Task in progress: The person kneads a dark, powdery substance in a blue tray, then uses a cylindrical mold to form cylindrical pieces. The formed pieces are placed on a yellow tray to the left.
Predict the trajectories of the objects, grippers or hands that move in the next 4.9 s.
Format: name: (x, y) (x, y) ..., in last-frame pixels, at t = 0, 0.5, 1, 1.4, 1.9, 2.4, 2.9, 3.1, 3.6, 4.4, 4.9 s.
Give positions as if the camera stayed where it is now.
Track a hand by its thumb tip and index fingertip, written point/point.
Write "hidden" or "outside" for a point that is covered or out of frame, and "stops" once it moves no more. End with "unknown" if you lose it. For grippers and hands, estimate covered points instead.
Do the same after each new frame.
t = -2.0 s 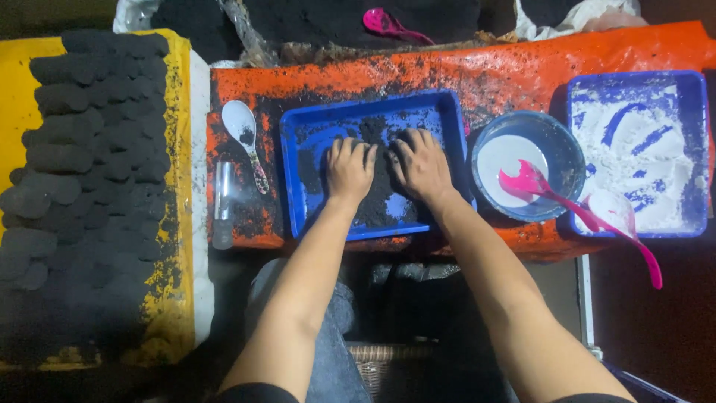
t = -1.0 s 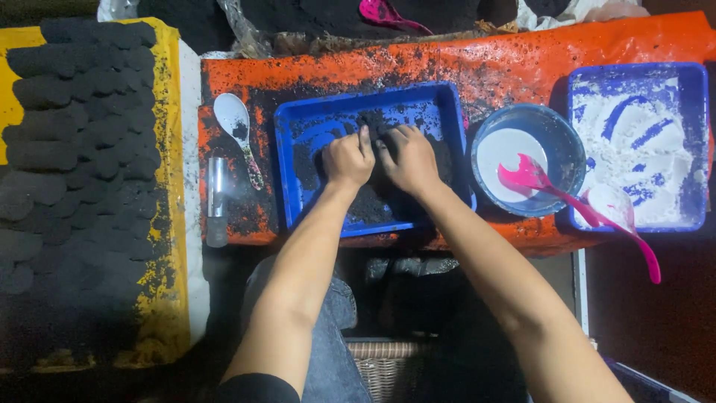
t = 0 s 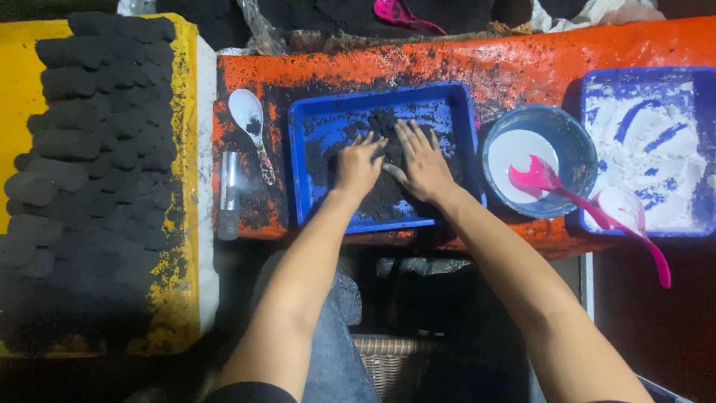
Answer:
dark powdery charcoal mixture: (386, 170) (377, 168) (383, 171) (387, 169) (390, 165) (392, 164) (397, 164) (395, 165) (399, 168) (400, 166) (403, 164)
left hand: (378, 156)/(387, 143) (360, 143)/(343, 126) (376, 144)/(372, 128) (373, 142)/(372, 127) (369, 141)/(372, 127) (368, 142)/(373, 129) (401, 151)/(396, 125) (400, 152)/(396, 132) (398, 151)/(392, 134) (394, 148)/(393, 139) (390, 148)/(393, 135)
right hand: (386, 170)/(395, 128) (374, 189)/(374, 141) (375, 166)/(386, 164) (391, 169)/(403, 159) (388, 169)/(389, 140) (399, 163)/(401, 140) (402, 151)/(405, 130) (402, 152)/(403, 132) (400, 154)/(403, 139) (414, 146)/(413, 133) (414, 140)/(416, 128)

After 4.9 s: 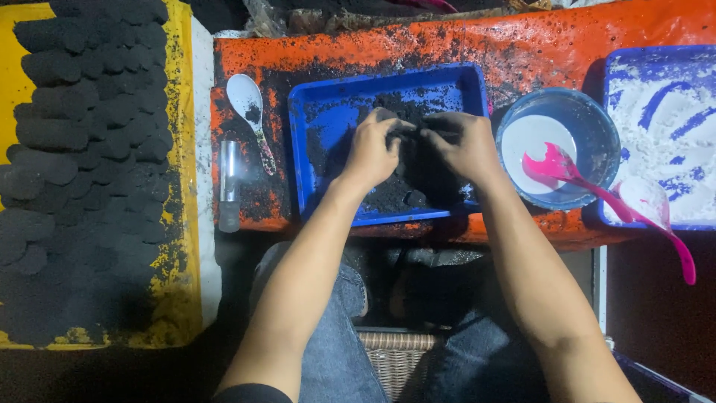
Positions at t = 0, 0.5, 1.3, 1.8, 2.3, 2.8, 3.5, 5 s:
dark powdery charcoal mixture: (412, 157) (401, 151) (416, 157) (427, 144) (434, 145) (445, 142) (449, 144) (460, 161)
left hand: (398, 140)/(401, 126) (397, 107)/(416, 114) (415, 158)/(385, 124) (425, 139)/(401, 105) (428, 152)/(376, 136) (436, 153)/(403, 120) (403, 118)/(402, 114) (258, 175)/(229, 172)
right hand: (424, 131)/(425, 118) (407, 127)/(407, 100) (425, 130)/(437, 108) (430, 122)/(444, 103) (436, 115)/(448, 96) (438, 109)/(448, 91) (431, 108)/(427, 95) (446, 131)/(438, 130)

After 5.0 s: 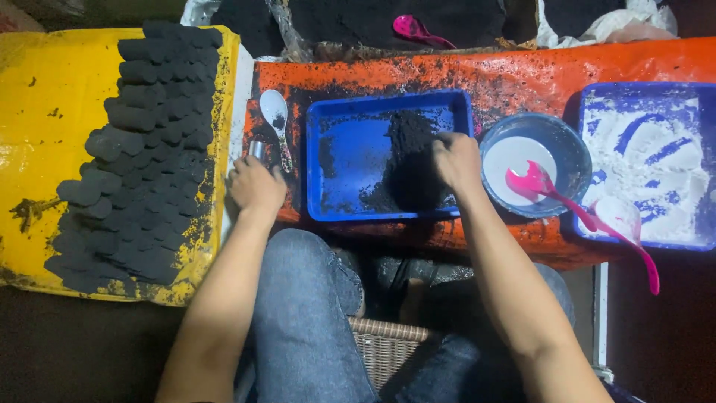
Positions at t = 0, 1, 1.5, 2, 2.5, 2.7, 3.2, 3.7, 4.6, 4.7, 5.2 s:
metal tube mold: (255, 157) (312, 131) (366, 173) (365, 164) (363, 156) (362, 154) (359, 155) (360, 154) (366, 151) (364, 148) (362, 146)
dark plunger rod: hidden (335, 162) (384, 166) (376, 147) (382, 125) (389, 120) (377, 126) (374, 124) (393, 111) (383, 112) (447, 96)
left hand: (277, 170)/(253, 165) (329, 139)/(319, 157) (382, 141)/(358, 164) (360, 178)/(367, 149) (371, 166)/(367, 146) (375, 161)/(367, 139) (378, 157)/(367, 139) (381, 157)/(372, 143) (375, 159)/(373, 139) (374, 157)/(368, 133) (373, 149)/(359, 132)
right hand: (436, 142)/(430, 142) (367, 196)/(381, 137) (383, 179)/(381, 150) (373, 160)/(377, 149) (374, 137)/(387, 122) (381, 127)/(396, 113) (372, 133)/(384, 120) (371, 133)/(379, 118) (389, 116)/(399, 104) (382, 114)/(390, 102) (457, 92)/(467, 80)

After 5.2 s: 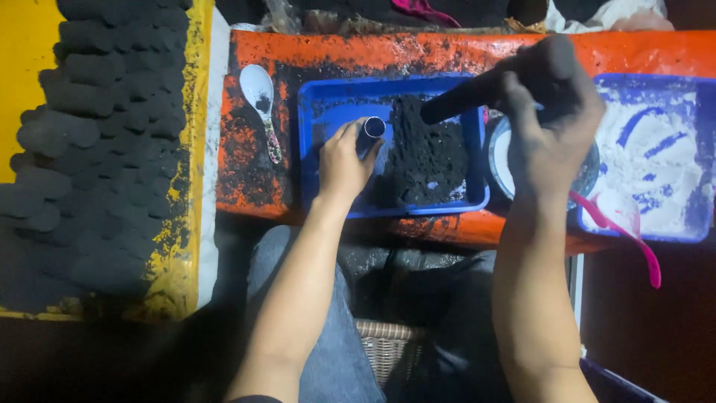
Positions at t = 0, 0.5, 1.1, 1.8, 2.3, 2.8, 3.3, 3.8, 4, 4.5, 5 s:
metal tube mold: (369, 135) (369, 138) (353, 130) (356, 127) (355, 126) (354, 127) (363, 130) (365, 131) stops
dark plunger rod: (494, 84) (562, 159) (420, 173) (493, 90) (489, 50) (473, 66) (466, 77) stops
left hand: (381, 138)/(364, 119) (382, 140)/(368, 121) (369, 132)/(353, 111) (369, 129)/(355, 109) (370, 125)/(355, 107) (370, 128)/(354, 110) (379, 135)/(366, 114) (381, 134)/(369, 114) (381, 134)/(367, 114) (383, 136)/(370, 116) (382, 140)/(372, 117)
right hand: (512, 80)/(521, 66) (580, 166)/(601, 169) (422, 192)/(448, 181) (505, 76)/(526, 73) (484, 36)/(507, 21) (468, 60)/(501, 50) (419, 161)/(427, 129) (418, 155)/(423, 123) (420, 156)/(425, 126) (423, 147)/(424, 130) (423, 149)/(420, 142)

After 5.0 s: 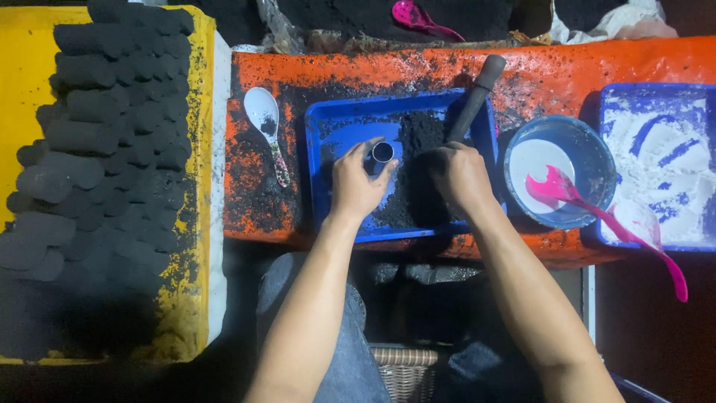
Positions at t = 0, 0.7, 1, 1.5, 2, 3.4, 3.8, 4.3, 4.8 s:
right hand: (434, 169)/(431, 161) (437, 164)/(441, 151) (438, 162)/(441, 149) (402, 146)/(406, 133) (430, 148)/(432, 138) (392, 143)/(388, 132) (383, 149)/(381, 128) (387, 145)/(386, 129) (439, 185)/(433, 170)

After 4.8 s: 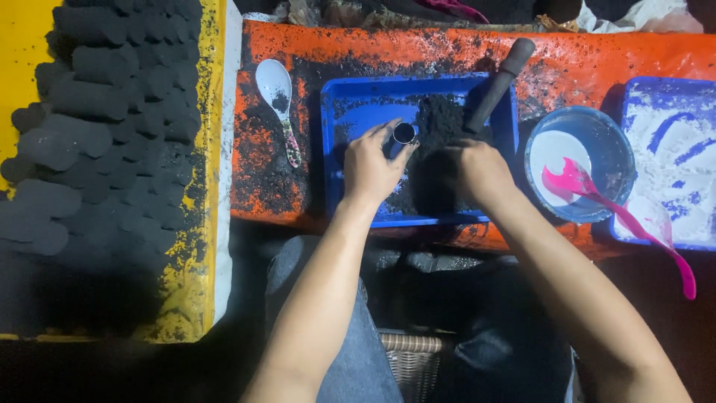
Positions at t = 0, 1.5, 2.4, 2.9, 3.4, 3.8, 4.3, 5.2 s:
right hand: (454, 172)/(449, 157) (411, 125)/(409, 112) (405, 119)/(405, 109) (447, 142)/(445, 137) (470, 147)/(475, 137) (437, 184)/(442, 144) (468, 150)/(465, 151) (407, 138)/(409, 124)

